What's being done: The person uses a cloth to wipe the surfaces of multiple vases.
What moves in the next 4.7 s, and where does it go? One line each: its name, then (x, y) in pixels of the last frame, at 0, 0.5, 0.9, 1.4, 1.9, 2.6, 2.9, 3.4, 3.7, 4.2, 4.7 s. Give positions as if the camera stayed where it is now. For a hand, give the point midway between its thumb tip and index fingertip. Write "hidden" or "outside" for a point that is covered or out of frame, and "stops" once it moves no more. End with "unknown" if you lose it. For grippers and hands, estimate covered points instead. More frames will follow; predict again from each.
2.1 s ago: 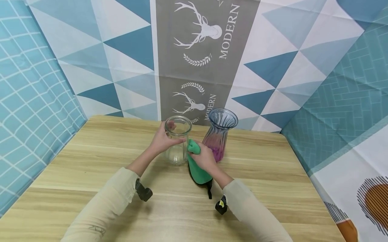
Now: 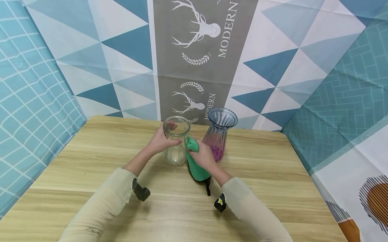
green cloth: (197, 162) (197, 164) (197, 156) (196, 153) (196, 157) (196, 155) (195, 154) (196, 160) (197, 163) (197, 160) (196, 154)
right hand: (185, 145) (186, 147) (187, 139) (185, 135) (184, 140) (185, 139) (184, 137) (184, 144) (185, 147) (186, 144) (184, 137)

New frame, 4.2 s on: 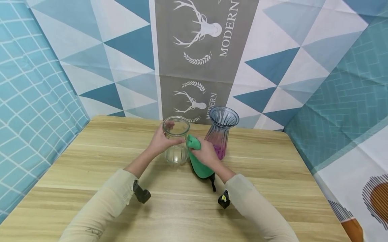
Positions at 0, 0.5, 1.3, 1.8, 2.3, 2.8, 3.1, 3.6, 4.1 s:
green cloth: (198, 159) (197, 153) (198, 158) (198, 159) (197, 152) (197, 157) (198, 160) (199, 160) (197, 151)
right hand: (187, 143) (186, 136) (185, 143) (186, 143) (185, 136) (185, 142) (186, 146) (187, 145) (186, 136)

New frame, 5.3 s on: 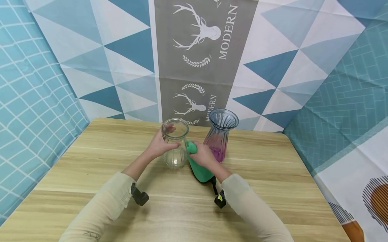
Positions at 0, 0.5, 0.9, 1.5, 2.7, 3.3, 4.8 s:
green cloth: (198, 164) (197, 159) (196, 155) (197, 160) (196, 154) (196, 160) (196, 160)
right hand: (186, 150) (185, 144) (185, 139) (185, 144) (185, 139) (184, 146) (183, 145)

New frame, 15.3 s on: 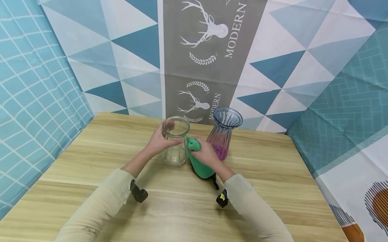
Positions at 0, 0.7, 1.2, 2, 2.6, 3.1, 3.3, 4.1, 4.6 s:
green cloth: (199, 160) (197, 152) (197, 153) (199, 159) (198, 151) (198, 153) (198, 155) (199, 154) (198, 152)
right hand: (186, 145) (187, 137) (186, 138) (187, 144) (187, 136) (185, 137) (185, 140) (188, 140) (186, 136)

